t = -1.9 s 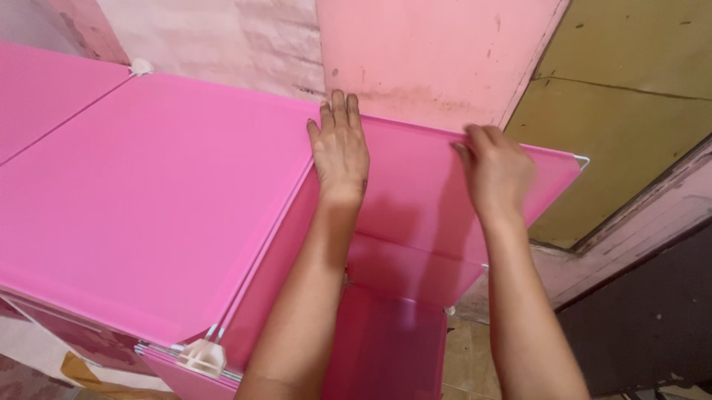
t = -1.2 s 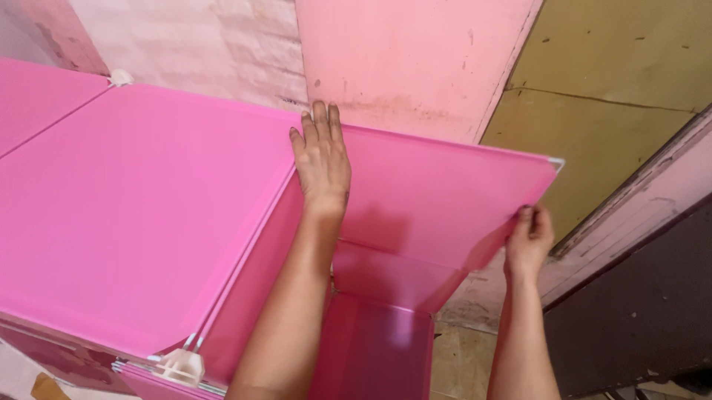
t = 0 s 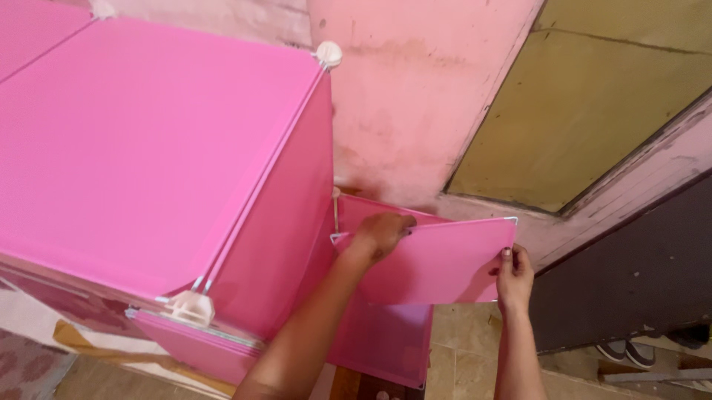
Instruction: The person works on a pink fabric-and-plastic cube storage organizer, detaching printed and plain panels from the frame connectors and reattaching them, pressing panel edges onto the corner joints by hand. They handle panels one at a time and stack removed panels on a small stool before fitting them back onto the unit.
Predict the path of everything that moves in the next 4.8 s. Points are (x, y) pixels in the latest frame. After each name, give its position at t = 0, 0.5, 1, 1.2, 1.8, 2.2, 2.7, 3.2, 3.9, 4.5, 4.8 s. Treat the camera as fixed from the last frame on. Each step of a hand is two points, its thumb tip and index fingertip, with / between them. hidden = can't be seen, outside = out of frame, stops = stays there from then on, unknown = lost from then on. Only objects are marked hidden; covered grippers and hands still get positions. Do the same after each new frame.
plain pink panel: (434, 263) (399, 302) (374, 339) (341, 364) (261, 360) (248, 359) (217, 349) (246, 372) stops
plain pink panel: (367, 210) (367, 210) (367, 210) (367, 210) (367, 210) (367, 210) (367, 210) (367, 210) (367, 210) (367, 210) (418, 208)
left hand: (410, 229)/(413, 227) (387, 305)/(390, 299) (351, 359)/(355, 355) (310, 365)/(317, 361) (222, 355)/(230, 355) (207, 350)/(214, 350) (242, 356)/(248, 349) (323, 395)/(336, 384) (372, 379)/(374, 378) (386, 314)/(385, 314) (369, 255)/(372, 245)
right hand: (506, 248)/(503, 243) (424, 280)/(420, 268) (386, 325)/(382, 316) (348, 351)/(348, 342) (274, 385)/(273, 376) (259, 378)/(257, 370) (278, 370)/(273, 360) (345, 390)/(352, 371) (375, 399)/(371, 387) (386, 358)/(384, 349) (405, 260)/(407, 253)

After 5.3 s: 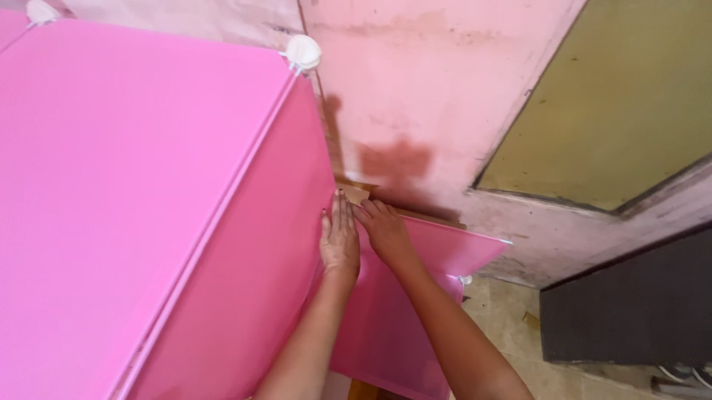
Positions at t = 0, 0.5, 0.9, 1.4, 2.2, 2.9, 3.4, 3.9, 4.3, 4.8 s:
plain pink panel: (428, 244) (425, 240) (432, 242) (430, 243) (469, 248) (428, 245) stops
left hand: (347, 230)/(347, 198) (347, 233)/(346, 201) (350, 230)/(348, 201) (391, 236)/(405, 212) (514, 277)/(521, 264) (515, 281)/(528, 272) (505, 277)/(518, 268) (513, 281)/(528, 272) (504, 264)/(518, 254) (508, 261)/(521, 250)
right hand: (365, 223)/(355, 206) (371, 220)/(354, 204) (380, 222)/(359, 200) (418, 232)/(414, 222) (481, 312)/(482, 308) (481, 293)/(481, 286) (483, 294)/(481, 284) (476, 298)/(474, 295) (481, 296)/(478, 288) (478, 292)/(478, 286)

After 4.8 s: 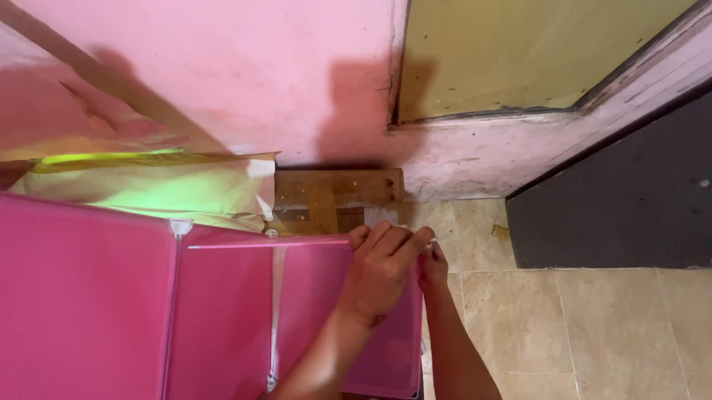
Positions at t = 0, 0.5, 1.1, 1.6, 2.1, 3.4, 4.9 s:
plain pink panel: (314, 242) (316, 238) (341, 292) outside outside outside outside
round white connector: hidden (432, 259) (471, 271) (353, 399) outside hidden hidden
left hand: (414, 251)/(428, 234) (418, 267)/(432, 250) (424, 356)/(443, 337) outside outside outside outside/(346, 389)
right hand: (426, 244)/(426, 235) (442, 243)/(434, 240) (456, 284)/(483, 262) (351, 399)/(335, 371) outside outside (389, 360)/(393, 352)

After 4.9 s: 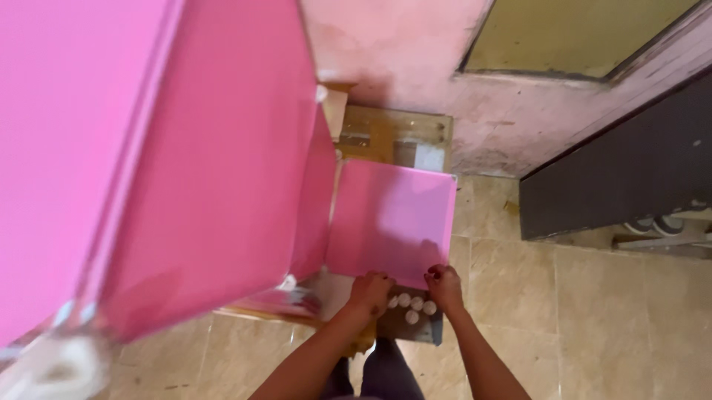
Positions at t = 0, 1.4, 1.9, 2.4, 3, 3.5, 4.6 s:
plain pink panel: (392, 224) (390, 225) (390, 224) (392, 224) (395, 224) (409, 219) (434, 234)
left hand: (389, 297)/(392, 286) (384, 283)/(382, 274) (381, 287)/(381, 270) (390, 292)/(380, 259) (390, 280)/(374, 265) (367, 267)/(356, 256) (433, 203)/(433, 195)
right hand: (426, 273)/(430, 269) (446, 250)/(446, 245) (448, 251)/(448, 247) (448, 251)/(448, 247) (450, 252)/(451, 245) (466, 236)/(465, 230) (538, 277)/(536, 277)

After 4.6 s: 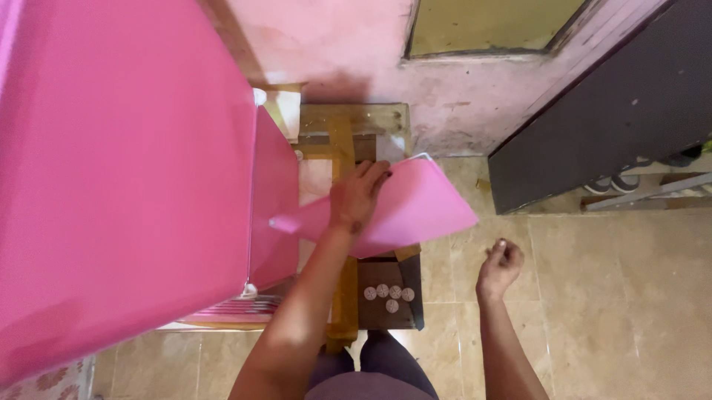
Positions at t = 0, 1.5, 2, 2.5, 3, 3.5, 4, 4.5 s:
plain pink panel: (395, 209) (383, 275) (282, 324) (173, 333) (179, 335) (191, 330) hidden hidden
stack of pink panels: (236, 309) (236, 309) (236, 309) (236, 309) (236, 309) (204, 291) (199, 303) (195, 310)
left hand: (386, 176)/(385, 168) (405, 269)/(418, 243) (311, 333)/(325, 307) (224, 333)/(232, 324) (230, 334)/(229, 321) (231, 324)/(221, 290) (232, 330)/(223, 299) (231, 333)/(215, 301)
right hand: (501, 242)/(500, 242) (455, 230)/(485, 203) (384, 285)/(385, 269) (282, 327)/(286, 325) (288, 323)/(295, 326) (289, 314)/(301, 301) (282, 320)/(283, 297) (270, 333)/(271, 278)

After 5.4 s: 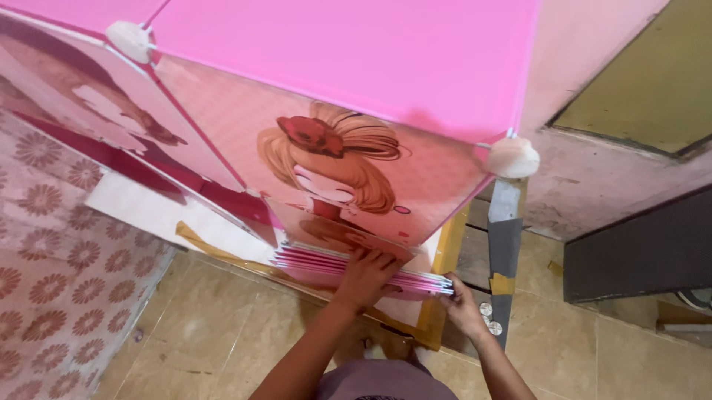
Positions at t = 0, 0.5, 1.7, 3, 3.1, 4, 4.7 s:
stack of pink panels: (362, 274) (371, 272) (371, 277) (446, 295) (438, 294) (510, 311) (528, 241)
left hand: (394, 289)/(404, 259) (262, 242)/(280, 226) (310, 272)/(310, 263) (361, 283)/(364, 264) (357, 283)/(358, 260) (434, 296)/(445, 278) (472, 215)/(466, 198)
right hand: (433, 293)/(436, 285) (441, 293)/(447, 275) (439, 300)/(440, 292) (491, 312)/(491, 309) (487, 313)/(489, 309) (567, 326)/(573, 315) (584, 265)/(590, 257)

